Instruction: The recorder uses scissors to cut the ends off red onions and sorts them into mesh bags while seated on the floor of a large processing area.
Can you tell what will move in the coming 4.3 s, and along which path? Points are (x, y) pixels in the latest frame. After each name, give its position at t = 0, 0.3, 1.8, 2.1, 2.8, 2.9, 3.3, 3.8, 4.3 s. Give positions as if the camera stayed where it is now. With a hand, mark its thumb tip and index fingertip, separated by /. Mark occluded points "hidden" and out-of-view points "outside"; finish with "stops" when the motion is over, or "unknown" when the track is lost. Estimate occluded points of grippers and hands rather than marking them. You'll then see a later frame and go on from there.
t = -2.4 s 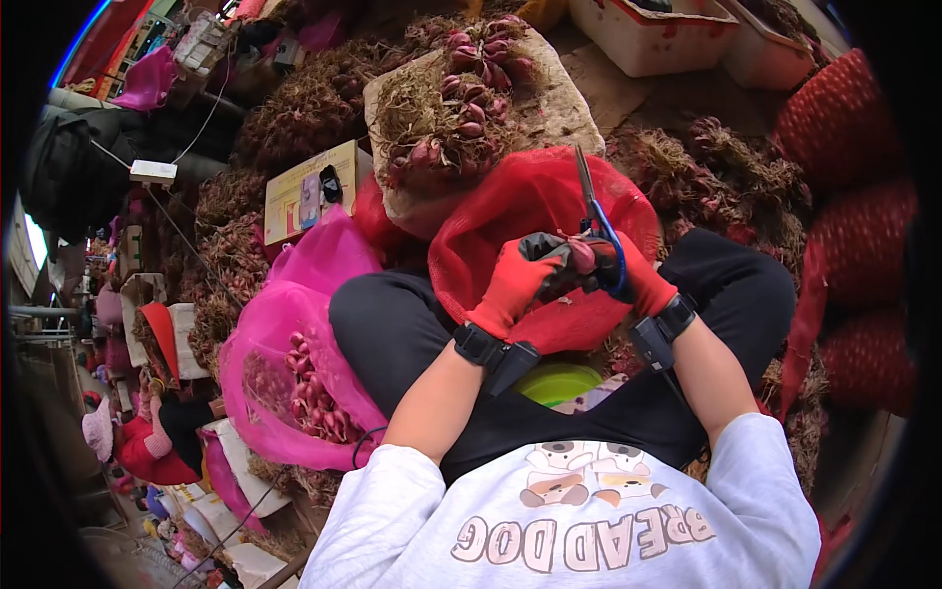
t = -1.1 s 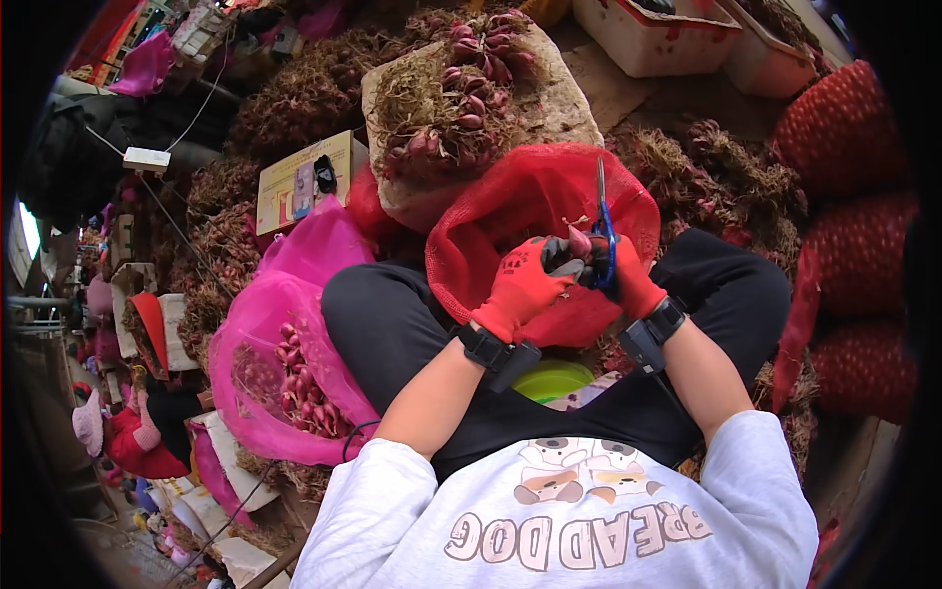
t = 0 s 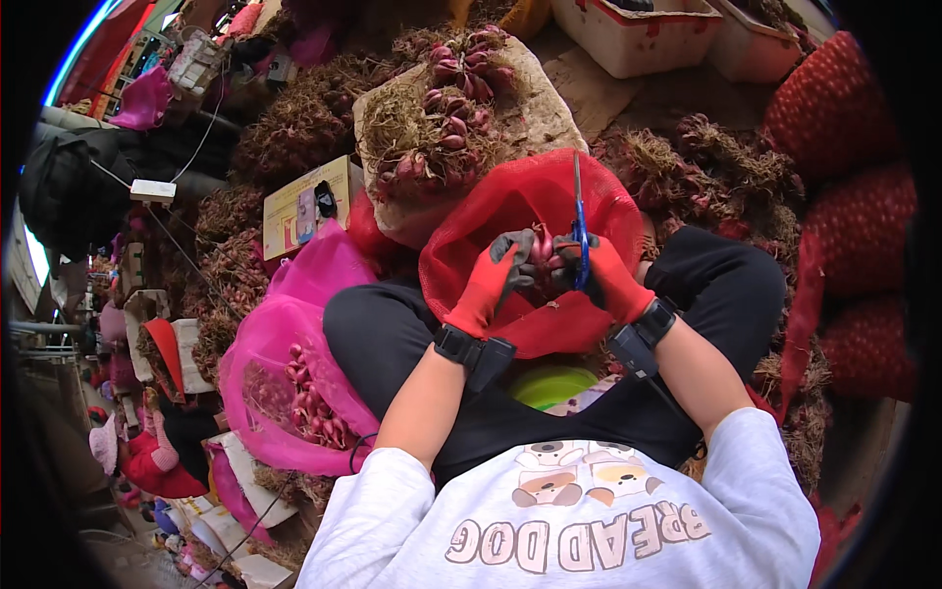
blue-handled scissors: (580, 224) (563, 267) (588, 199) (563, 208) (547, 178) (549, 179) (552, 184) (482, 203) (441, 172)
handful of trimmed red onions: (543, 250) (459, 251) hidden hidden hidden hidden hidden hidden hidden
small red onion cluster with roots: hidden hidden hidden hidden hidden hidden (461, 124) (385, 172) (392, 163)
left hand: (527, 244)/(533, 246) (445, 254)/(457, 242) (411, 176)/(383, 156) (404, 174)/(386, 164) (454, 119)/(426, 93) (464, 117)/(440, 91) (451, 143)/(440, 109) (381, 150)/(386, 146) (373, 137)/(382, 136)
right hand: (563, 241)/(556, 244) (574, 277)/(589, 281) (595, 233)/(608, 204) (568, 235)/(579, 222) (548, 205)/(548, 208) (550, 204)/(549, 207) (545, 208)/(556, 211) (493, 217)/(488, 238) (449, 174)/(441, 208)

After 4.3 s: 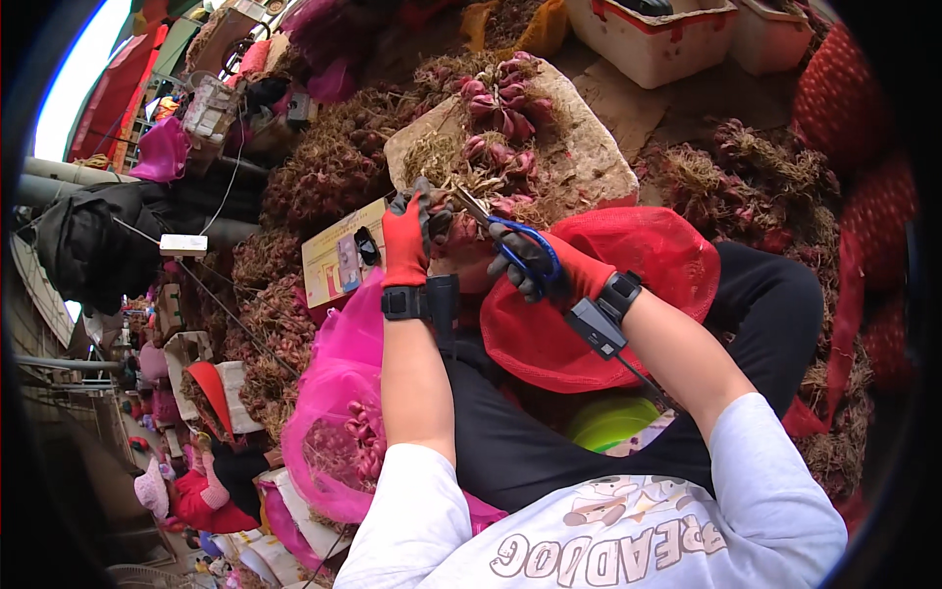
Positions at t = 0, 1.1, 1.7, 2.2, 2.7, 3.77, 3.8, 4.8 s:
blue-handled scissors: (495, 227) (636, 257) (643, 244) (621, 251) (634, 244) (611, 258) (610, 259) (644, 245)
small red onion cluster with roots: (439, 215) (615, 319) (613, 307) (610, 299) (614, 300) (602, 301) (600, 302) (613, 287)
left hand: (415, 189)/(425, 187) (601, 315)/(606, 307) (604, 306)/(615, 300) (603, 307)/(597, 290) (605, 307)/(611, 294) (609, 313)/(606, 300) (603, 309)/(603, 302) (595, 296)/(601, 287)
right hand: (505, 230)/(497, 264) (629, 304)/(617, 289) (631, 283)/(618, 278) (620, 286)/(619, 272) (628, 286)/(622, 275) (611, 300)/(611, 281) (612, 299)/(610, 279) (630, 282)/(623, 272)

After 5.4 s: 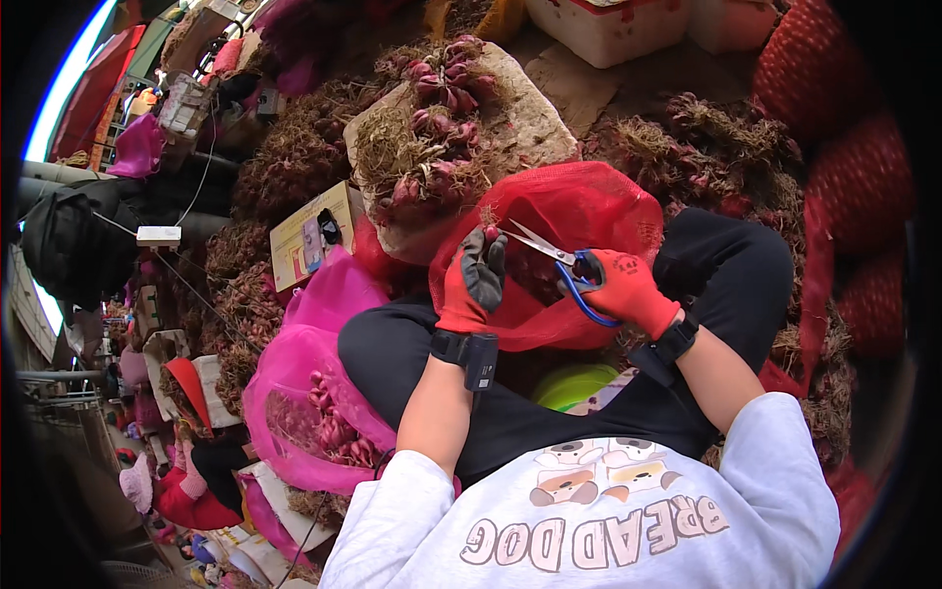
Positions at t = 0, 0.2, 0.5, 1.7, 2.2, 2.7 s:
small red onion cluster with roots: (490, 236) (502, 238) (510, 239) (501, 228) stops
left hand: (472, 234)/(480, 228) (490, 236)/(493, 227) (501, 244)/(506, 234) (504, 238)/(484, 205) (506, 237)/(487, 206) (476, 228)/(491, 223)

